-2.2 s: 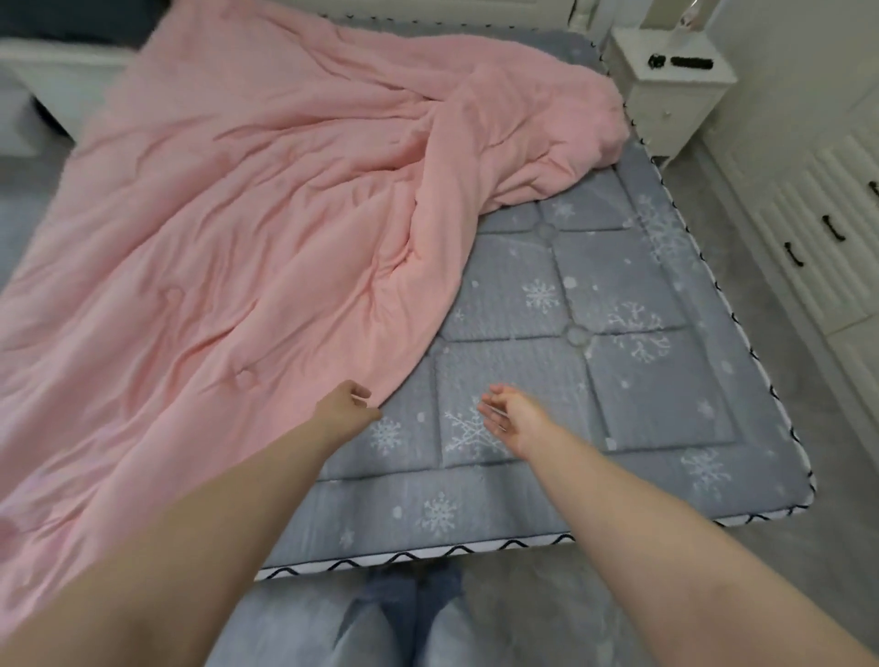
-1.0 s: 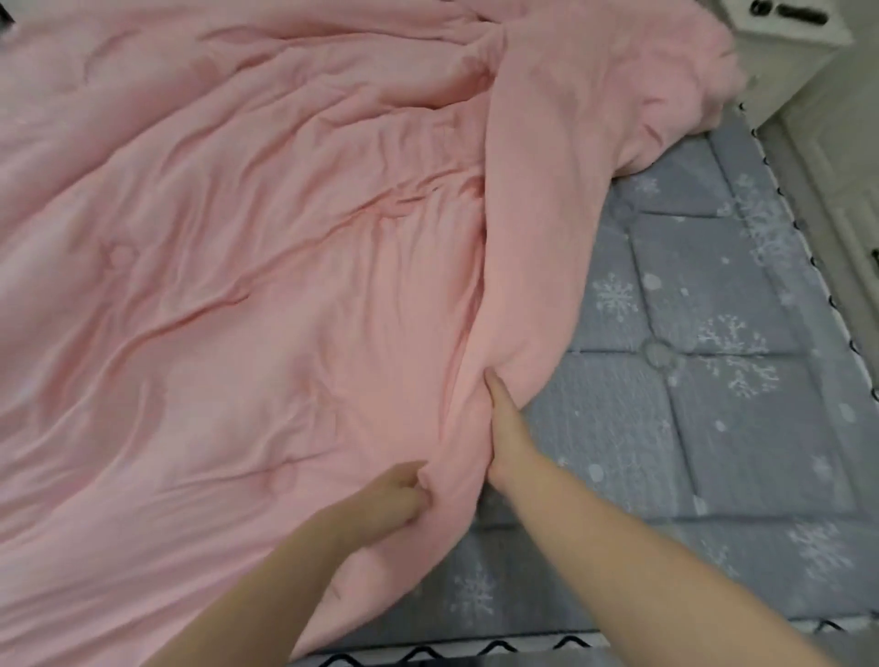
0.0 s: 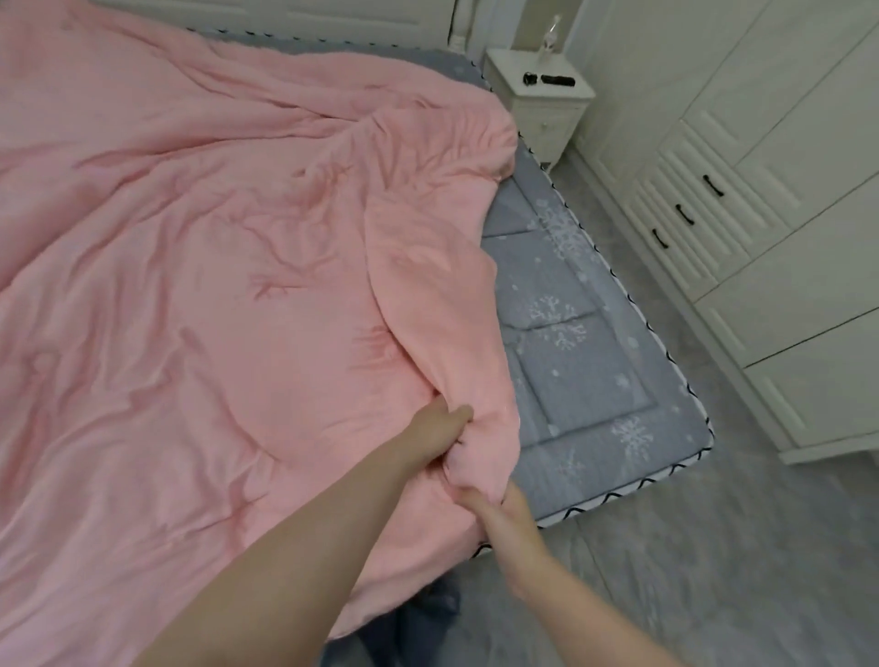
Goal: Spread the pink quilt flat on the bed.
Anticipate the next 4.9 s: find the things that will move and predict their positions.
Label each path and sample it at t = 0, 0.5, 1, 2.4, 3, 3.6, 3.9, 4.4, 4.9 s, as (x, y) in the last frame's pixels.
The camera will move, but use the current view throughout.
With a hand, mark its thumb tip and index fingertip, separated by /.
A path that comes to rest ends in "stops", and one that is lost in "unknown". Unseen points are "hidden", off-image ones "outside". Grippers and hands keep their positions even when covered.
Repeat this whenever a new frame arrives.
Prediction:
pink quilt: (227, 282) (329, 292) (419, 312) (638, 356) (683, 365) (391, 285) stops
left hand: (471, 413)/(467, 415) (521, 422)/(533, 436) (601, 375)/(551, 394) (774, 493)/(701, 416) (729, 486)/(712, 466) (757, 442)/(733, 450) (793, 399)/(771, 408) (842, 357)/(832, 369) (848, 308)/(839, 315)
right hand: (453, 489)/(457, 464) (521, 348)/(515, 364) (594, 438)/(581, 412) (845, 394)/(839, 400) (817, 421)/(816, 423) (802, 439)/(789, 435) (839, 401)/(834, 393) outside outside

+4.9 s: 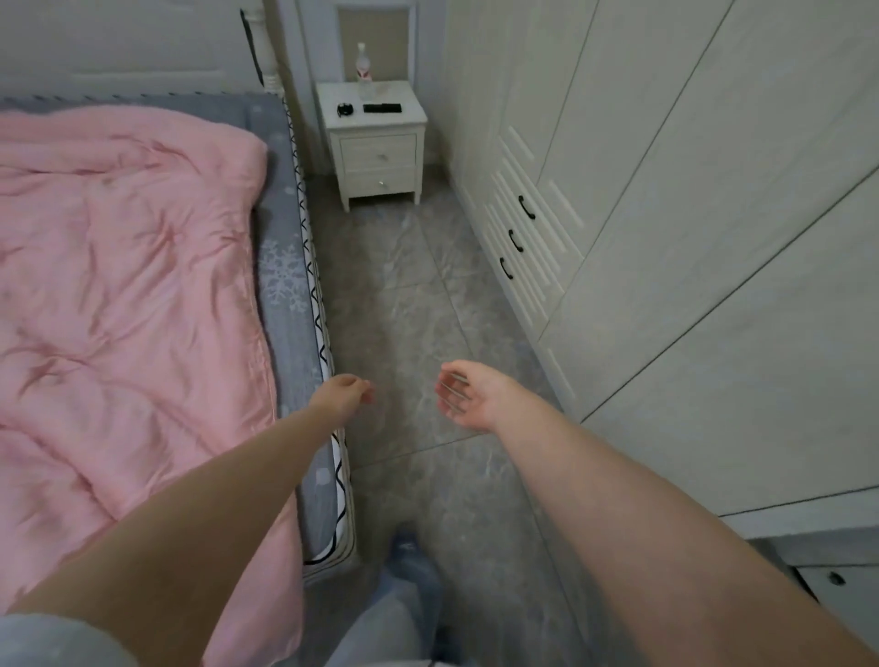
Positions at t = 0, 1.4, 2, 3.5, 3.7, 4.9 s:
pink quilt: (124, 344) (124, 344) (124, 344) (97, 366) (119, 345) (66, 147)
left hand: (369, 384)/(373, 393) (227, 308)/(229, 307) (167, 365)/(174, 367) (294, 413)/(309, 418) (318, 384)/(329, 384) (293, 276)/(295, 272)
right hand: (438, 372)/(444, 374) (264, 229)/(263, 226) (203, 263)/(210, 274) (239, 302)/(247, 300) (268, 279)/(286, 282) (284, 202)/(274, 203)

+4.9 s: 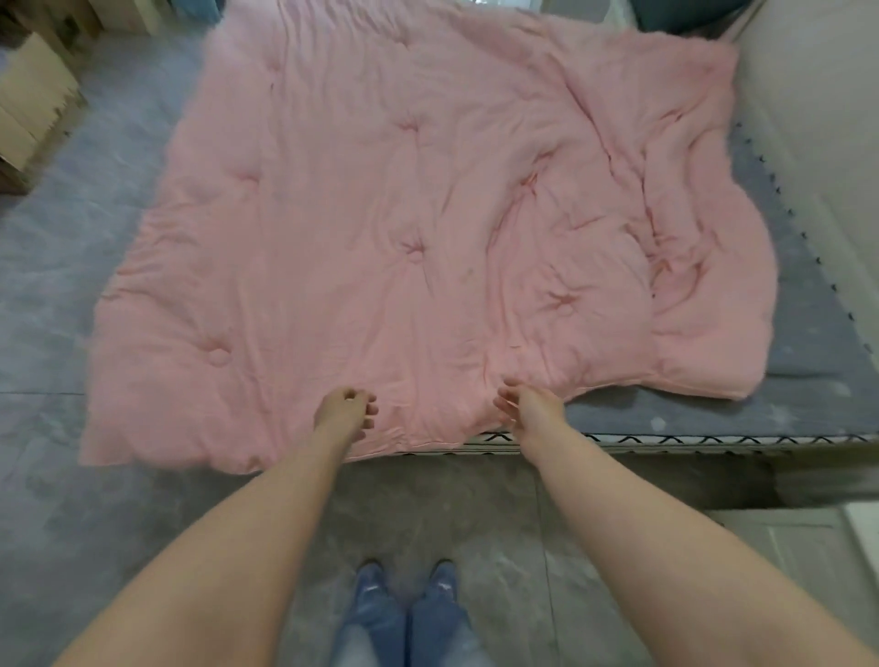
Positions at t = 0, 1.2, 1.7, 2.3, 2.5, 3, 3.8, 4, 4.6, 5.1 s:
pink quilt: (426, 234) (426, 234) (426, 234) (426, 234) (426, 234) (426, 234) (737, 191) (783, 183) (867, 230) (804, 283)
left hand: (366, 398)/(374, 401) (815, 363)/(813, 363) (849, 301)/(848, 304) (848, 313)/(829, 311) (837, 329)/(810, 324) (779, 338)/(725, 321) (866, 284)/(856, 294) outside outside outside
right hand: (509, 396)/(502, 380) outside outside outside (859, 352)/(846, 348) (767, 332)/(754, 342) (858, 284)/(827, 300) outside/(877, 310) outside outside

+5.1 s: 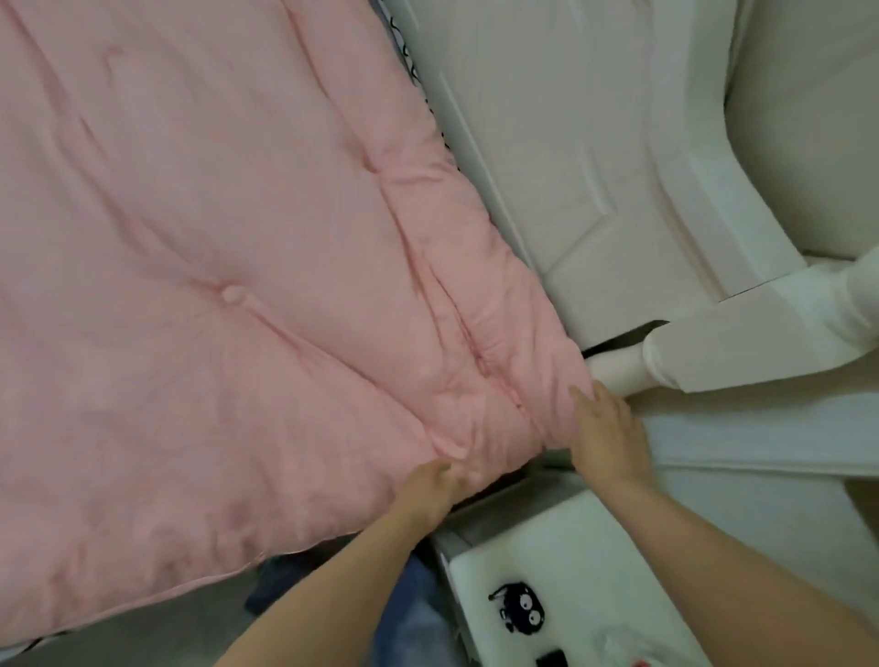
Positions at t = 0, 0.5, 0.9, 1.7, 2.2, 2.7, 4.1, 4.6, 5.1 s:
pink quilt: (247, 289) (261, 337) (257, 339) (284, 338) (312, 310) (317, 301) (225, 356) (98, 328) (62, 252)
left hand: (463, 475)/(453, 469) (342, 500)/(344, 427) (327, 458)/(323, 464) (379, 388)/(364, 345) (396, 393)/(377, 346) (407, 384)/(391, 337) (142, 464)/(119, 429) (85, 612)/(71, 566) outside
right hand: (583, 442)/(577, 386) (406, 435)/(435, 380) (442, 409)/(445, 417) (388, 399)/(383, 388) (449, 278)/(497, 236) (515, 243)/(501, 235) (172, 448)/(161, 416) (182, 592)/(138, 575) (32, 646)/(24, 637)

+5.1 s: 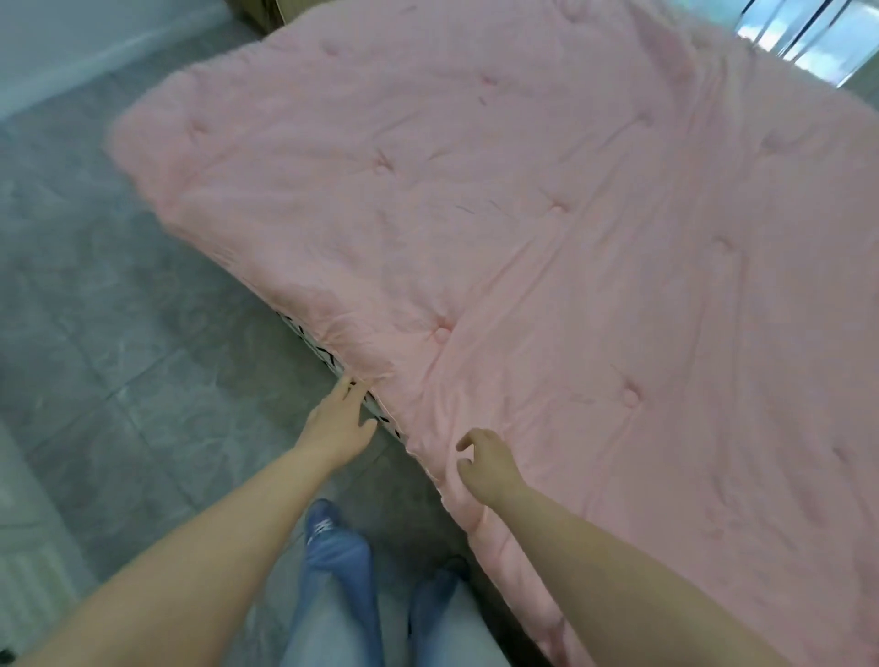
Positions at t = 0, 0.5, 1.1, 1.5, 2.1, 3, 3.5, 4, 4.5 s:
pink quilt: (563, 268) (563, 268) (445, 268) (436, 291) (431, 249) (505, 192) stops
left hand: (374, 418)/(372, 370) (256, 369)/(267, 340) (344, 360)/(338, 358) (351, 314)/(351, 338) (293, 337)/(282, 344) (138, 249)/(137, 250) outside/(1, 157) (7, 90)/(14, 96) (34, 39)/(42, 44)
right hand: (469, 463)/(461, 451) (344, 420)/(360, 400) (373, 404)/(398, 370) (353, 373)/(361, 375) (317, 407)/(327, 386) (224, 266)/(230, 266) (73, 189)/(93, 186) (91, 105)/(111, 110) (102, 77)/(123, 86)

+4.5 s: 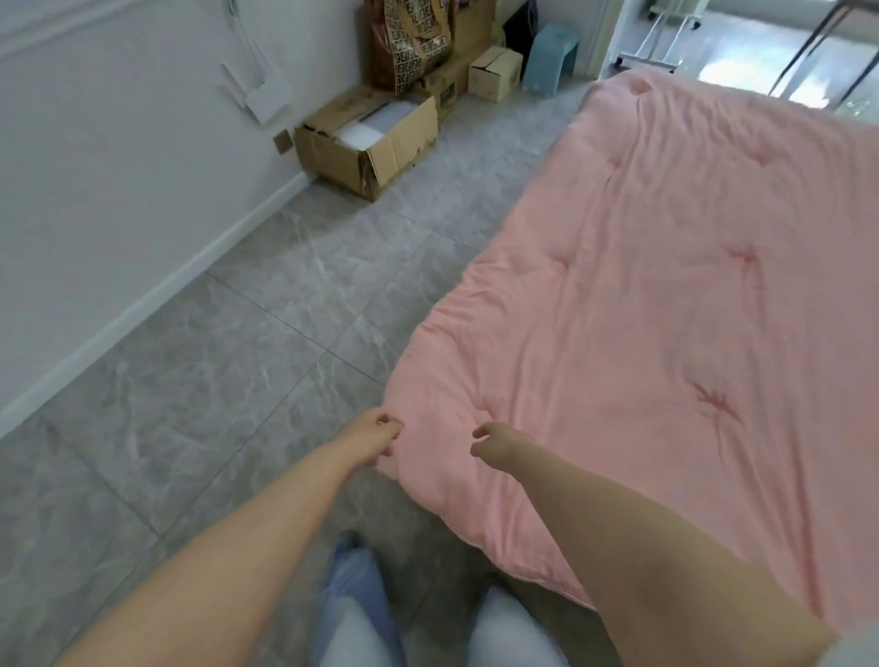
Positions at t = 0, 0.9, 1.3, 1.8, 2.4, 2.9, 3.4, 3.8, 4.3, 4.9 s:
pink quilt: (673, 316) (592, 371) (568, 361) (570, 348) (725, 329) stops
left hand: (398, 426)/(401, 426) (420, 399)/(393, 395) (354, 370)/(345, 370) (372, 427)/(375, 404) (351, 309)/(358, 314) (279, 202)/(291, 212) (296, 162)/(303, 169) (374, 140)/(378, 149) (446, 121)/(452, 130) (504, 157)/(500, 166)
right hand: (480, 446)/(478, 433) (427, 429)/(460, 429) (392, 407)/(392, 414) (375, 443)/(391, 414) (395, 293)/(398, 285) (358, 218)/(361, 210) (374, 198)/(378, 193) (422, 183)/(426, 180) (477, 165)/(482, 164) (494, 189)/(508, 198)

